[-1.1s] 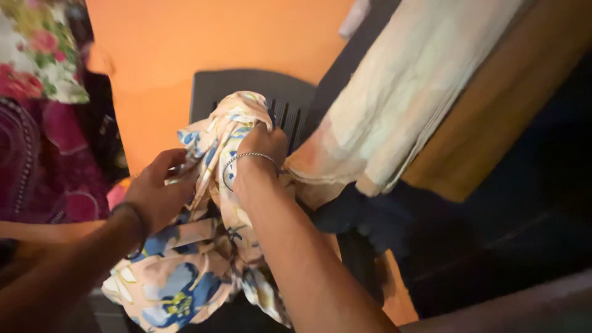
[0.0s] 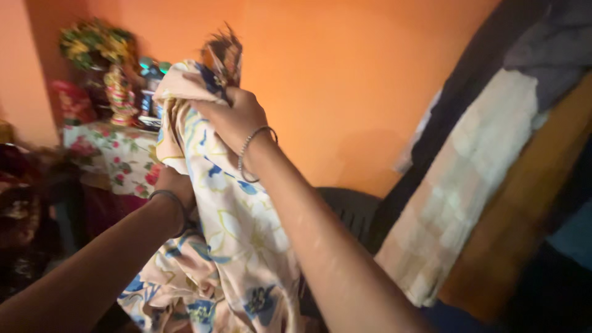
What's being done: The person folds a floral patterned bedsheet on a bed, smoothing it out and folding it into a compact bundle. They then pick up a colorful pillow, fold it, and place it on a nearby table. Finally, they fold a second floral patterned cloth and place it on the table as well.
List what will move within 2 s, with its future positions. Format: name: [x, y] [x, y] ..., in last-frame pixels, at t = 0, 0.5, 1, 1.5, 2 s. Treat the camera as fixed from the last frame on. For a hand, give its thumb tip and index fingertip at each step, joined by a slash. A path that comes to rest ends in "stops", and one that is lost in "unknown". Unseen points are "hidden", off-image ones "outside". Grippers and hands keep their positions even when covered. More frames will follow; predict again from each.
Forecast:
peach cloth with blue flowers: [217, 213] [165, 183] [102, 200] outside hidden
left hand: [201, 185]/[188, 179] [139, 107]/[141, 104] [35, 85]/[50, 90] outside unknown
right hand: [196, 105]/[203, 112] [189, 139]/[210, 107] [113, 198]/[162, 142] outside unknown

